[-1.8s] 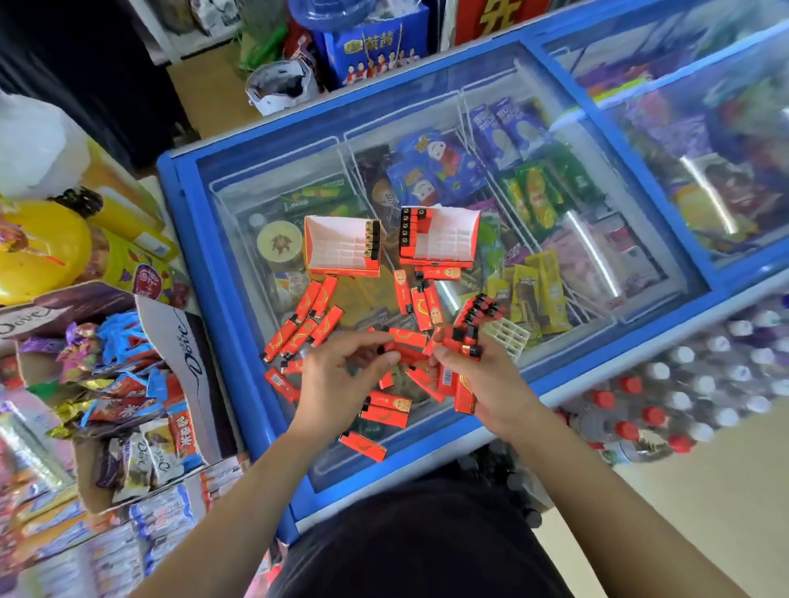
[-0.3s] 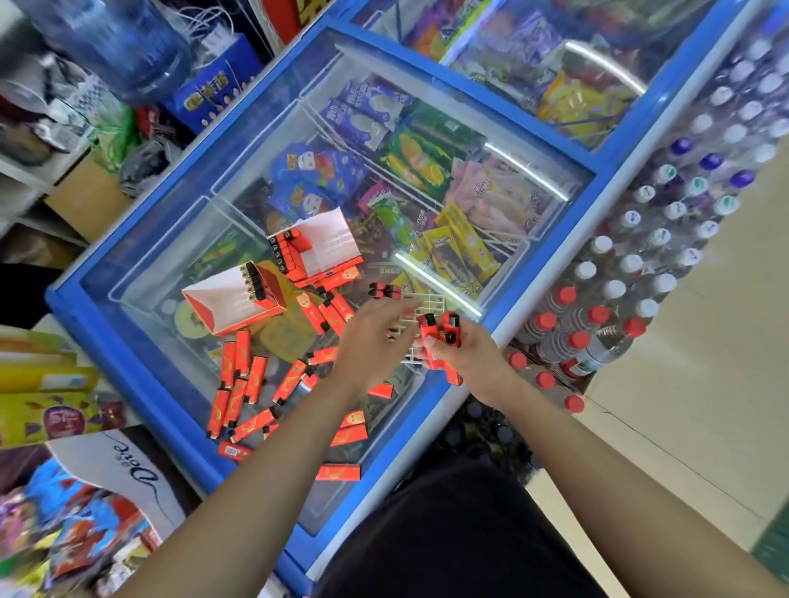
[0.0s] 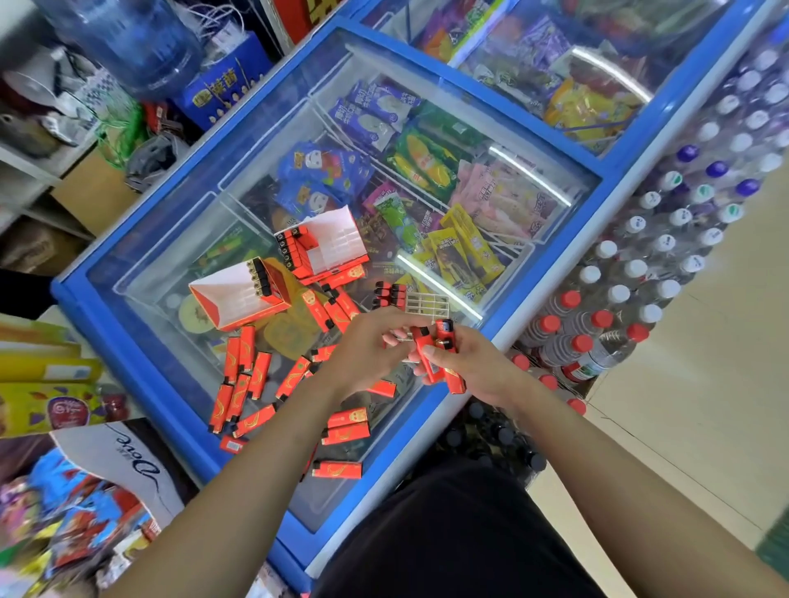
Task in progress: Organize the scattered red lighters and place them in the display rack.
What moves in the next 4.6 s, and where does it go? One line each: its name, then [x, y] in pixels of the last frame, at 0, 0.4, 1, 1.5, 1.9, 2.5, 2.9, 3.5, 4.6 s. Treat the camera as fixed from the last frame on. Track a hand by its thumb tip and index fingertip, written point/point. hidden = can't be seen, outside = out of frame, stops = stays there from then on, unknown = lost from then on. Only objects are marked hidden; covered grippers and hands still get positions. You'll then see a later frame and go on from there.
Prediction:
white plastic grid rack: [419, 308] [419, 308] [419, 308] [419, 308] [419, 308] [419, 308] [419, 308] [419, 308] [378, 350]
bunch of red lighters: [439, 351] [435, 357] [451, 339] [442, 349] [445, 331] [438, 317] [422, 313] [405, 319] hidden
red lighter: hidden [417, 356] [399, 340] [393, 313] [395, 298] [395, 295] hidden hidden hidden
left hand: [413, 342]/[430, 320] [411, 351]/[420, 329] [395, 339]/[393, 326] [388, 318]/[386, 303] [392, 316]/[394, 307] [393, 316]/[393, 314] [379, 340]/[373, 323] [380, 346]/[375, 323] [308, 377]/[300, 354]
right hand: [420, 348]/[411, 343] [417, 356]/[409, 352] [434, 330]/[428, 328] [431, 323]/[420, 323] [439, 315]/[441, 316] [439, 312]/[445, 306] [421, 317]/[429, 312] [397, 324]/[400, 319] [353, 311]/[335, 296]

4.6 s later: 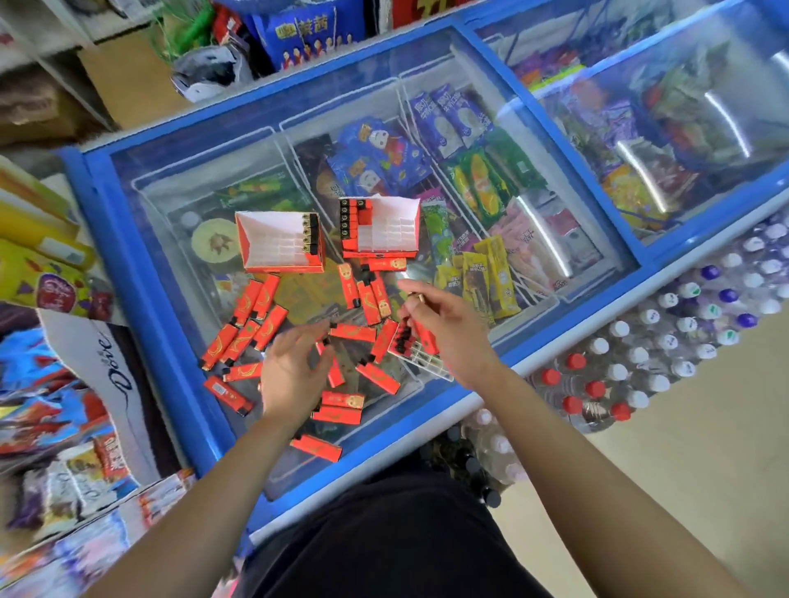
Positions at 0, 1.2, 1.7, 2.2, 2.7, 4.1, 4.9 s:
white plastic grid rack: [422, 349] [455, 327] stops
bunch of red lighters: hidden hidden hidden hidden [261, 322] [309, 305] [316, 314]
red lighter: hidden hidden hidden hidden [244, 343] [243, 330] [285, 330]
left hand: [326, 348]/[326, 323] [295, 369]/[273, 339] [295, 369]/[273, 339] [286, 368]/[270, 337] [252, 358]/[220, 336] [239, 339]/[231, 322] [284, 325]/[285, 310]
right hand: [412, 303]/[399, 283] [285, 221]/[286, 216] [293, 227]/[291, 227] [293, 266]/[289, 243] [285, 315]/[233, 293] [305, 318]/[317, 312] [303, 326]/[294, 308]

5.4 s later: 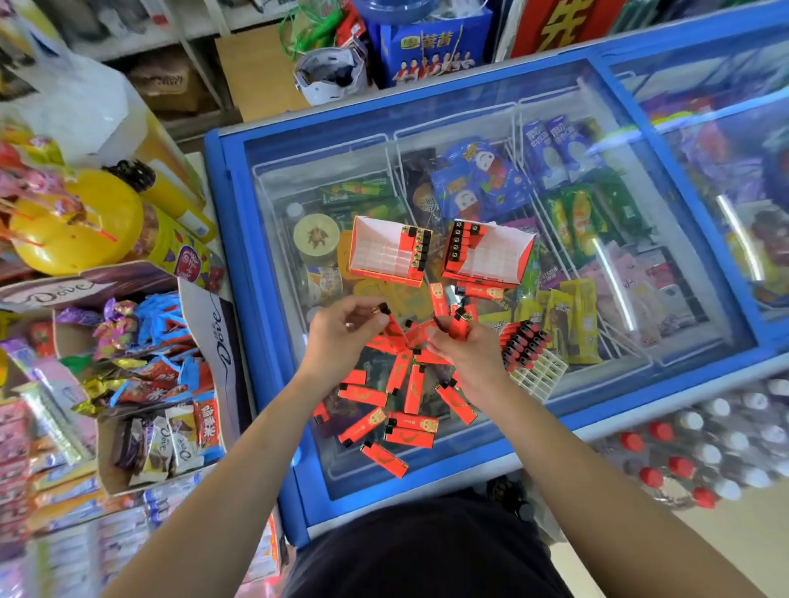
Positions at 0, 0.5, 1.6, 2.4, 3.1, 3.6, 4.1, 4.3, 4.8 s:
bunch of red lighters: [444, 330] [472, 323] [485, 324] [482, 318] [482, 319] [476, 309] [403, 239] [402, 244] [410, 253]
red lighter: [390, 323] [404, 241] hidden hidden hidden hidden hidden hidden hidden
red lighter: hidden hidden [440, 328] [401, 248] hidden hidden hidden hidden hidden
red lighter: hidden hidden hidden [448, 323] [453, 325] [436, 315] [383, 272] [385, 270] [384, 263]
left hand: [383, 318]/[383, 304] [400, 247]/[407, 233] [424, 341]/[422, 328] [394, 250]/[397, 241] [401, 282]/[416, 265] [412, 320]/[424, 306] [368, 280]/[368, 268] [366, 277]/[368, 264] [378, 269]/[377, 260]
right hand: [428, 331]/[430, 329] [460, 320]/[469, 336] [462, 326]/[463, 323] [459, 333]/[465, 315] [459, 339]/[473, 309] [477, 281]/[464, 295] [406, 231]/[407, 223] [402, 238]/[400, 224] [410, 259]/[411, 255]

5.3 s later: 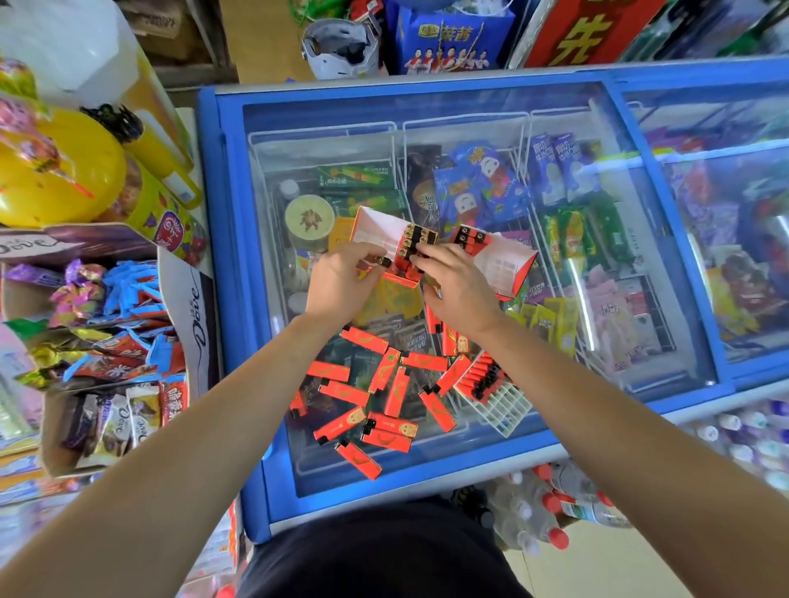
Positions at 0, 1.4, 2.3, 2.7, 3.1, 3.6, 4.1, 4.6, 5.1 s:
red display box with gold-topped lighters: [392, 245] [392, 245] [392, 245] [392, 245] [392, 245] [392, 245] [392, 245] [392, 245] [367, 265]
red lighter: [359, 459] [359, 459] [359, 459] [350, 455] [351, 454] [348, 445] [334, 433] [361, 393] [349, 266]
bunch of red lighters: hidden hidden [409, 355] [408, 359] [402, 360] [402, 368] [403, 373] [422, 394] [416, 354]
left hand: [378, 268]/[381, 252] [369, 292]/[376, 273] [356, 444]/[346, 387] [354, 430]/[363, 388] [359, 435]/[358, 415] [355, 465]/[339, 437] [345, 450]/[334, 435] [361, 387]/[362, 366] [346, 269]/[342, 257]
right hand: [431, 283]/[417, 259] [481, 316]/[472, 299] [402, 371]/[408, 332] [388, 393]/[424, 341] [387, 392]/[418, 351] [394, 384]/[413, 369] [385, 391]/[398, 381] [410, 398]/[408, 386] [402, 356]/[405, 345]

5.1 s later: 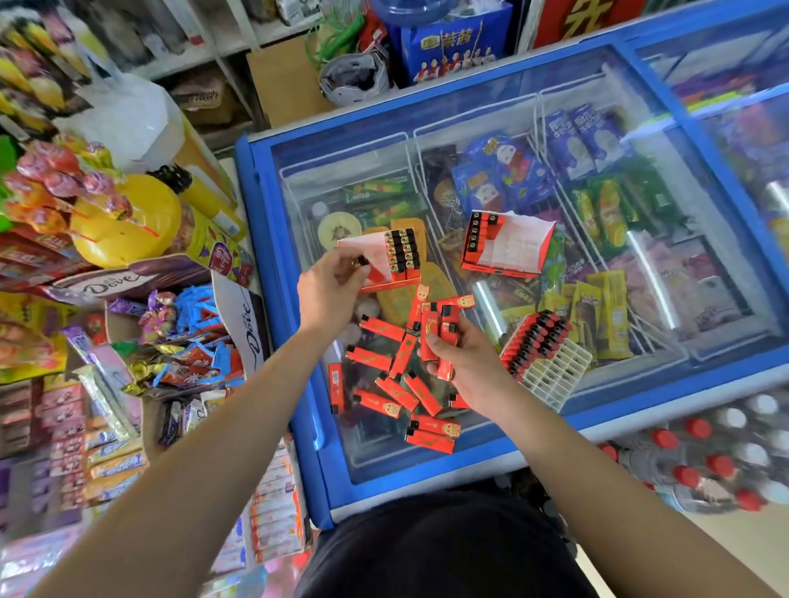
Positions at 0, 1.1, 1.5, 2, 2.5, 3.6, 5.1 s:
red display box with gold-topped lighters: [382, 259] [385, 257] [381, 256] [381, 256] [381, 256] [366, 266] [378, 262]
red lighter: [367, 264] [374, 238] hidden hidden hidden hidden hidden
bunch of red lighters: [439, 335] [419, 270] [419, 256] [419, 252] [418, 240] [390, 249] hidden
red lighter: hidden hidden [383, 259] [370, 244] [379, 243] hidden hidden
left hand: [365, 266]/[360, 256] [363, 238]/[374, 227] [376, 248]/[376, 239] [365, 242]/[364, 230] [374, 246]/[372, 236] [342, 274]/[348, 242] [366, 258]/[351, 240]
right hand: [426, 339]/[427, 329] [407, 279]/[408, 268] [400, 268]/[400, 256] [412, 248]/[402, 243] [399, 237]/[404, 247] [384, 257]/[377, 250] [402, 252]/[405, 254]

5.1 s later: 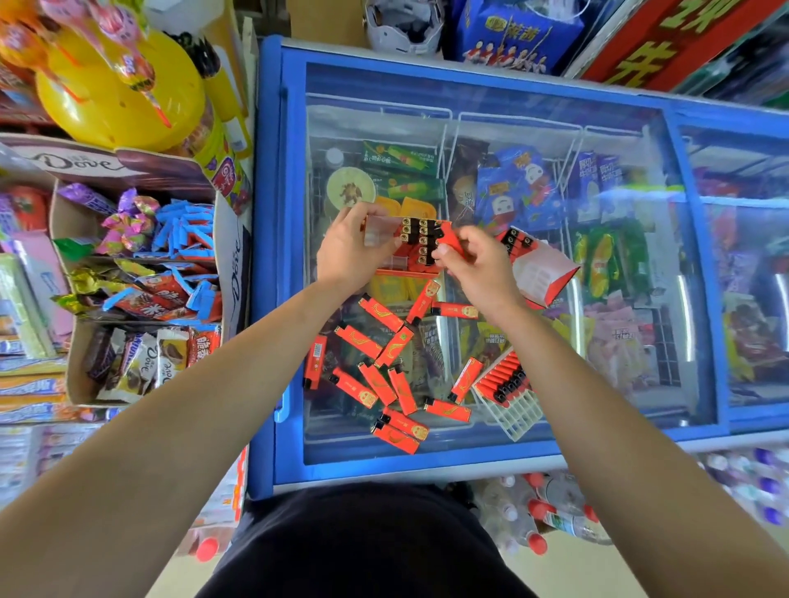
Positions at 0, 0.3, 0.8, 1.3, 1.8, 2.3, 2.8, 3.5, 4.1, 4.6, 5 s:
red lighter with gold emblem: [450, 239] [475, 292] [518, 403] [550, 409] [541, 402] [533, 392] hidden hidden hidden hidden hidden
red lighter: [448, 409] [448, 409] [448, 409] [448, 409] [445, 410] [445, 415] [446, 433] [425, 417] [511, 444] [542, 413] [525, 407]
red lighter with gold emblem: [404, 424] [404, 424] [404, 424] [404, 424] [404, 424] [404, 424] [401, 420] [396, 415] [486, 420] hidden hidden
red lighter: [396, 438] [396, 438] [396, 438] [396, 438] [396, 438] [396, 438] [396, 438] [386, 432] [407, 421] [461, 420] [465, 408]
left hand: [396, 238]/[385, 213] [350, 258]/[382, 219] [399, 368]/[415, 347] [423, 425]/[424, 403] [430, 420]/[429, 401] [435, 421]/[446, 409] [427, 436]/[443, 416] [385, 445]/[382, 423] [409, 431]/[407, 416] [474, 429]/[514, 384] [478, 419]/[528, 379]
right hand: [442, 248]/[443, 250] [471, 291]/[471, 291] [533, 409]/[542, 398] [561, 422]/[565, 411] [539, 408]/[544, 402] [534, 404]/[538, 387] [438, 442]/[440, 425] [410, 433]/[428, 426] [489, 440]/[518, 467] [521, 399]/[546, 436] [507, 397]/[530, 427]

